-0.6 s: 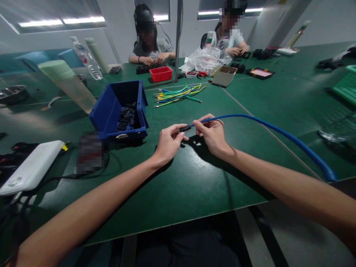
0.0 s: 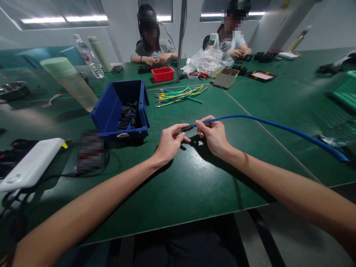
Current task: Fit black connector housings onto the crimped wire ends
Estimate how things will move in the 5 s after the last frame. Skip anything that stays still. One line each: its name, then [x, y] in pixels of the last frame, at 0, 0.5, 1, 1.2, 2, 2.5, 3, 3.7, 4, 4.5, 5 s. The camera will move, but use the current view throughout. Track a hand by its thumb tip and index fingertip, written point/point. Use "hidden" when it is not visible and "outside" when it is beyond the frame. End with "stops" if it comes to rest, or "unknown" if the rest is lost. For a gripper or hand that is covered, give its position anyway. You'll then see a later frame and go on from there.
blue crimped wire: [253, 118] [249, 119] [244, 122] [244, 123] [251, 113] [255, 109] [245, 98] [210, 106] [213, 106] [223, 104] [237, 82]
black connector housing: [187, 128] [187, 129] [188, 129] [188, 129] [197, 135] [197, 136] [199, 135] [192, 132] [193, 135] [206, 140] [223, 113]
left hand: [186, 133]/[190, 125] [187, 134]/[191, 125] [188, 133]/[191, 124] [188, 134]/[192, 125] [194, 143]/[200, 134] [195, 144]/[200, 137] [196, 139]/[194, 137] [192, 131]/[197, 137] [195, 134]/[197, 138] [200, 140]/[198, 142] [127, 82]/[129, 88]
right hand: [195, 121]/[199, 125] [193, 123]/[197, 126] [193, 123]/[196, 125] [193, 123]/[196, 125] [195, 121]/[200, 130] [194, 120]/[199, 128] [192, 121]/[199, 130] [190, 120]/[193, 123] [191, 131]/[195, 122] [203, 137]/[209, 125] [222, 110]/[225, 98]

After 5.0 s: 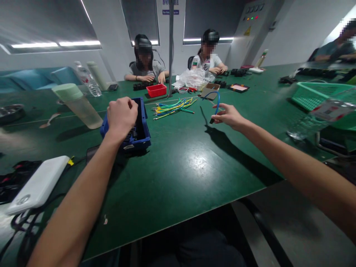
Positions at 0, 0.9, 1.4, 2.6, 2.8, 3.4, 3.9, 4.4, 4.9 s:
blue crimped wire: [219, 97] [225, 103] [218, 106] stops
black connector housing: [212, 121] [220, 122] [226, 123] hidden hidden [224, 123] stops
left hand: [133, 102]/[134, 106] [137, 130]/[136, 129] [135, 129]/[139, 129] [188, 141]/[189, 142] [186, 141]/[184, 143] [183, 144]/[189, 143] [183, 143]/[188, 142] [178, 138]/[182, 138] [177, 139]/[182, 139]
right hand: [210, 118]/[212, 109] [219, 120]/[223, 117] [224, 123]/[228, 125] [215, 110]/[216, 113] [213, 111]/[213, 114] [171, 115]/[170, 112] [166, 114]/[165, 115] [164, 115]/[164, 117] [173, 86]/[171, 86]

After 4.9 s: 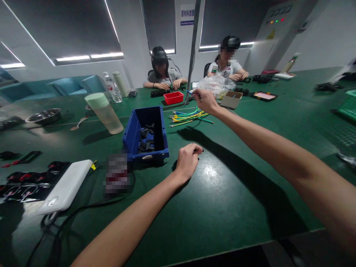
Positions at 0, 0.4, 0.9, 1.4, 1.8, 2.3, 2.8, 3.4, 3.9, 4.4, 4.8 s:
blue crimped wire: [196, 93] [220, 88] [250, 135] [246, 149] stops
black connector housing: [196, 151] [194, 148] [195, 147] [195, 146] [197, 148] [198, 148] [201, 150] [202, 151] [206, 152] [208, 152] [210, 153]
left hand: [197, 153]/[203, 153] [196, 151]/[201, 150] [195, 149]/[198, 149] [197, 148]/[196, 145] [199, 150]/[199, 146] [201, 151]/[200, 148] [203, 153]/[204, 150] [204, 154]/[205, 151] [208, 157]/[207, 150] [211, 158]/[210, 151] [212, 158]/[211, 151]
right hand: [194, 96]/[192, 96] [212, 87]/[210, 88] [222, 134]/[223, 135] [215, 155]/[215, 156] [217, 153]/[217, 155] [216, 154]/[216, 156] stops

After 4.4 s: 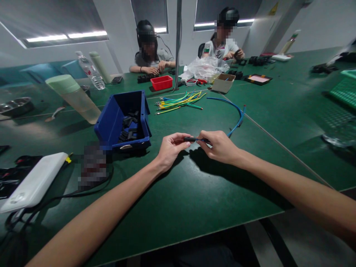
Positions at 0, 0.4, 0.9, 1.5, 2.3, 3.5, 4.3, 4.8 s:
blue crimped wire: [230, 134] [231, 135] [232, 136] [233, 136] [233, 137] [234, 129] [212, 97] [222, 104]
black connector housing: [190, 139] [191, 139] [190, 139] [190, 138] [190, 139] [200, 141] [186, 129] [193, 133]
left hand: [193, 144]/[192, 137] [193, 144]/[193, 138] [193, 144]/[192, 137] [194, 143]/[193, 137] [192, 142]/[191, 136] [194, 148]/[200, 145] [190, 133]/[189, 136] [195, 138]/[193, 141]
right hand: [199, 143]/[199, 144] [199, 143]/[199, 143] [198, 141]/[195, 140] [197, 141]/[194, 139] [196, 141]/[193, 141] [199, 143]/[199, 146] [202, 147]/[197, 145] [192, 135]/[191, 134]

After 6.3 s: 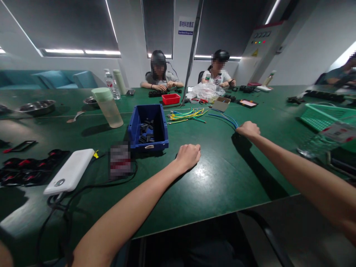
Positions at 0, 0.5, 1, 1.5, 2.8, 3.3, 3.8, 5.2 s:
yellow-green crimped wire: hidden hidden hidden hidden [182, 120] [182, 121] [182, 121] [190, 125]
left hand: [199, 152]/[199, 152] [199, 152]/[198, 152] [199, 153]/[198, 152] [199, 153]/[198, 152] [212, 158]/[211, 158] [208, 161]/[210, 160] [208, 162]/[209, 160] [154, 104]/[156, 103]
right hand: [238, 132]/[242, 131] [233, 130]/[237, 131] [235, 129]/[247, 129] [243, 129]/[245, 127] [187, 120]/[186, 119] [187, 121]/[185, 121] [186, 119]/[184, 120] [196, 117]/[194, 122]

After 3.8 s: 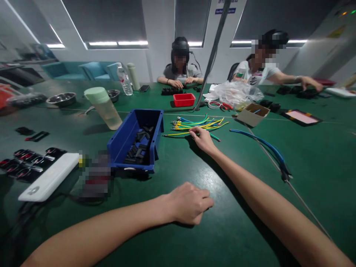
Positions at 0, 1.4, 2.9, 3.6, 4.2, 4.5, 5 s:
yellow-green crimped wire: [186, 134] [193, 143] [208, 179] [204, 177] [210, 171] [212, 169] [215, 171]
black connector housing: hidden hidden [152, 136] [174, 166] [175, 163] [177, 162] [180, 167]
left hand: [202, 211]/[205, 208] [139, 118]/[145, 114] [153, 139]/[153, 140] [179, 167]/[184, 164] [176, 162]/[181, 159] [181, 166]/[181, 161] [183, 171]/[182, 166]
right hand: [191, 133]/[189, 133] [203, 136]/[201, 140] [225, 161]/[220, 168] [215, 175]/[215, 172] [226, 171]/[223, 171] [229, 169]/[227, 169] [232, 166]/[231, 169]

